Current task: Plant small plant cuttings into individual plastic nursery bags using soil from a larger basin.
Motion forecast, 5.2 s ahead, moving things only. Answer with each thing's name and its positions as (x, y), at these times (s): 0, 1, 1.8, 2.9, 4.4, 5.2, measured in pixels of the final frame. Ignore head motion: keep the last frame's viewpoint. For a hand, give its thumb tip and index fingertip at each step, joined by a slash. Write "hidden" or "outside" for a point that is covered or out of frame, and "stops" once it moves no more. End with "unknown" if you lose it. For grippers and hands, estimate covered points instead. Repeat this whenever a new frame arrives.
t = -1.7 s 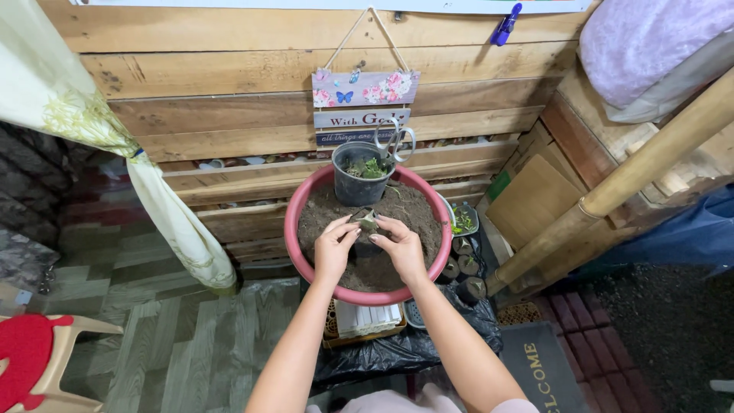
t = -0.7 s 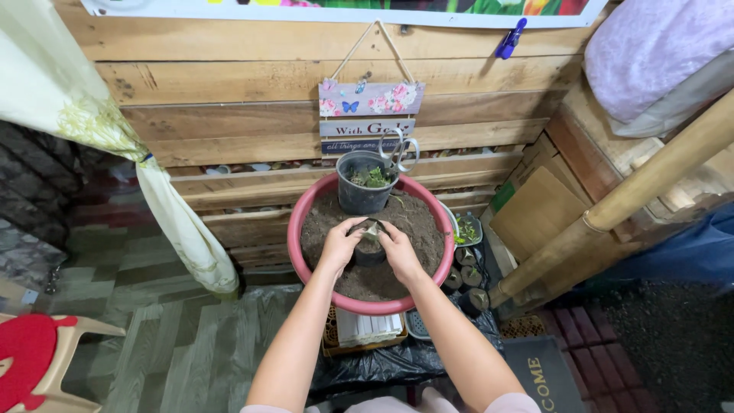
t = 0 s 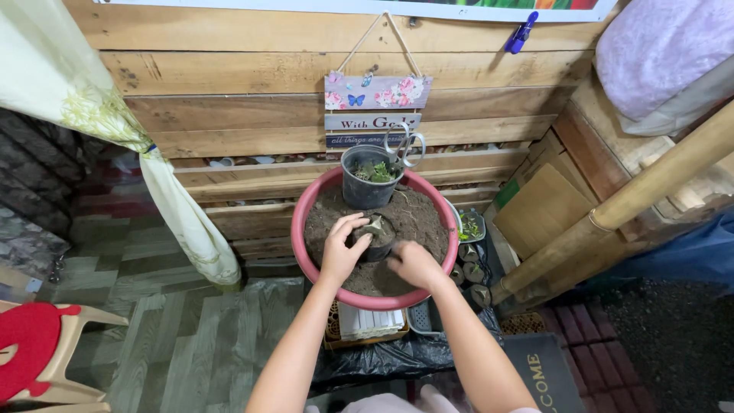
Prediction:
left hand: (368, 237)/(366, 222) (365, 235)/(363, 229) (349, 226)/(351, 216) (343, 219)/(355, 215) (342, 204)/(345, 217) (368, 237)/(355, 216)
right hand: (394, 259)/(395, 252) (403, 225)/(396, 218) (366, 290)/(346, 279) (366, 221)/(352, 221) (395, 226)/(390, 217) (397, 234)/(393, 215)

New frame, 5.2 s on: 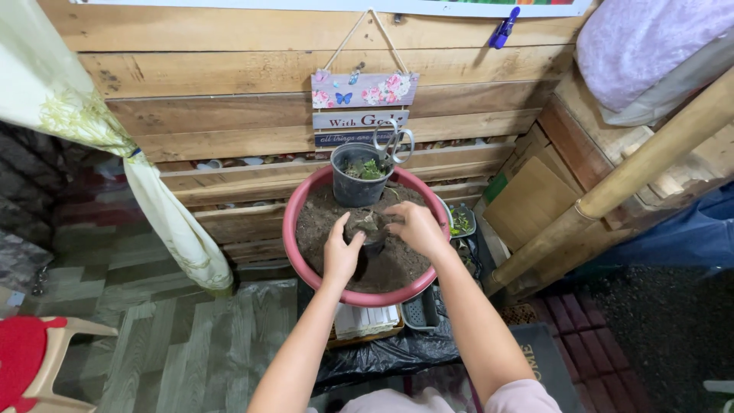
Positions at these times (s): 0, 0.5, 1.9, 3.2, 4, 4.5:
black nursery bag with soil and cutting: (366, 234) (367, 237) (372, 217) (367, 229) stops
left hand: (362, 234)/(348, 213) (341, 228)/(341, 215) (342, 193)/(367, 194) (352, 215)/(356, 209) stops
right hand: (391, 230)/(386, 211) (395, 237)/(388, 214) (368, 244)/(380, 206) (371, 241)/(373, 213) (363, 230)/(366, 207) (385, 223)/(376, 211)

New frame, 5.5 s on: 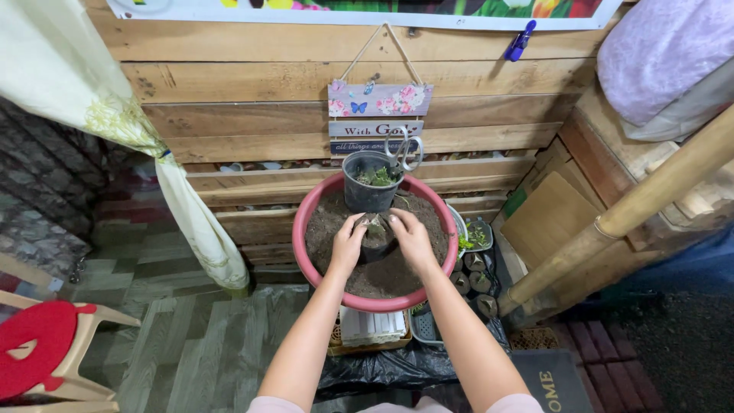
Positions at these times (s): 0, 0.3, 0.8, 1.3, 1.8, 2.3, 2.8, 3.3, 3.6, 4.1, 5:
left hand: (364, 224)/(367, 217) (362, 224)/(366, 214) (364, 217)/(366, 208) (354, 207)/(359, 203) (349, 216)/(357, 210) (360, 221)/(361, 210) (360, 209)/(368, 214) (364, 212)/(367, 211) (363, 212)/(365, 210) (364, 219)/(367, 210) (359, 231)/(360, 212)
right hand: (391, 219)/(389, 210) (378, 226)/(371, 215) (371, 215)/(366, 212) (379, 213)/(367, 203) (361, 225)/(369, 209) (381, 227)/(374, 212) (377, 207)/(368, 211) (371, 212)/(368, 208) (374, 213)/(368, 208) (374, 219)/(368, 207) (376, 238)/(375, 209)

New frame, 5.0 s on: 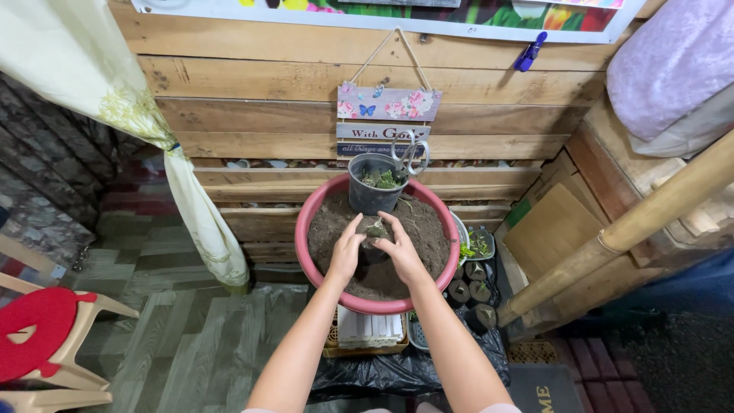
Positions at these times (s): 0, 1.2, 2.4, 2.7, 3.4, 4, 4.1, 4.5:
left hand: (360, 235)/(361, 216) (367, 218)/(372, 215) (367, 237)/(367, 230) (367, 238)/(367, 232) (356, 231)/(367, 232) (355, 224)/(367, 215) (361, 226)/(372, 217) (365, 227)/(373, 220)
right hand: (376, 244)/(377, 213) (383, 219)/(372, 214) (376, 241)/(382, 231) (378, 241)/(381, 235) (398, 229)/(386, 222) (396, 225)/(388, 212) (395, 226)/(384, 216) (392, 228)/(382, 221)

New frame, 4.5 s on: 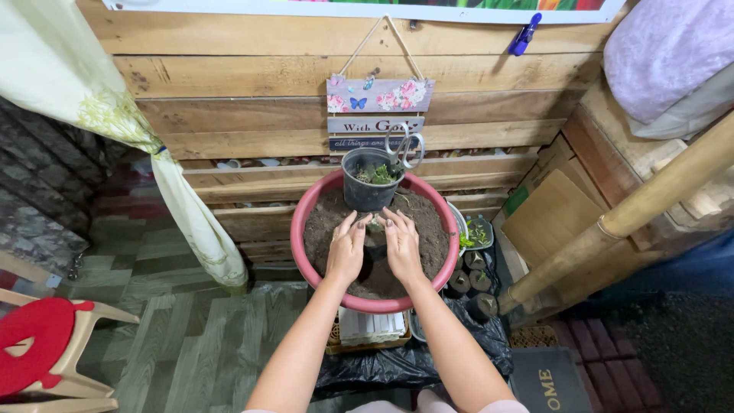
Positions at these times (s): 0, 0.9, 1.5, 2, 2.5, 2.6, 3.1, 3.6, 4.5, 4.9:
left hand: (361, 224)/(370, 216) (348, 220)/(356, 208) (344, 219)/(357, 210) (355, 230)/(355, 213) (355, 225)/(354, 211) (359, 229)/(354, 211) (360, 233)/(357, 212) (357, 232)/(359, 213) (367, 216)/(370, 212) (360, 212)/(364, 208)
right hand: (389, 224)/(378, 217) (386, 246)/(381, 235) (356, 253)/(355, 236) (372, 248)/(371, 242) (384, 245)/(381, 235) (391, 245)/(386, 229) (393, 243)/(381, 225) (397, 238)/(380, 220) (388, 225)/(382, 220) (382, 219)/(374, 215)

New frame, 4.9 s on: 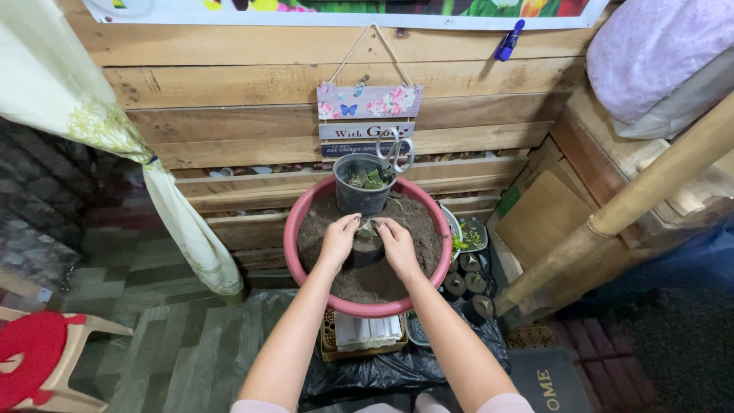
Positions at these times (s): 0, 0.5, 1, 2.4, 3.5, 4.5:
left hand: (357, 219)/(362, 215) (360, 226)/(363, 217) (364, 228)/(367, 219) (354, 238)/(352, 221) (359, 219)/(358, 213) (341, 217)/(358, 216)
right hand: (379, 226)/(371, 222) (371, 225)/(363, 218) (372, 228)/(364, 220) (378, 240)/(373, 221) (368, 217)/(360, 215) (394, 220)/(379, 214)

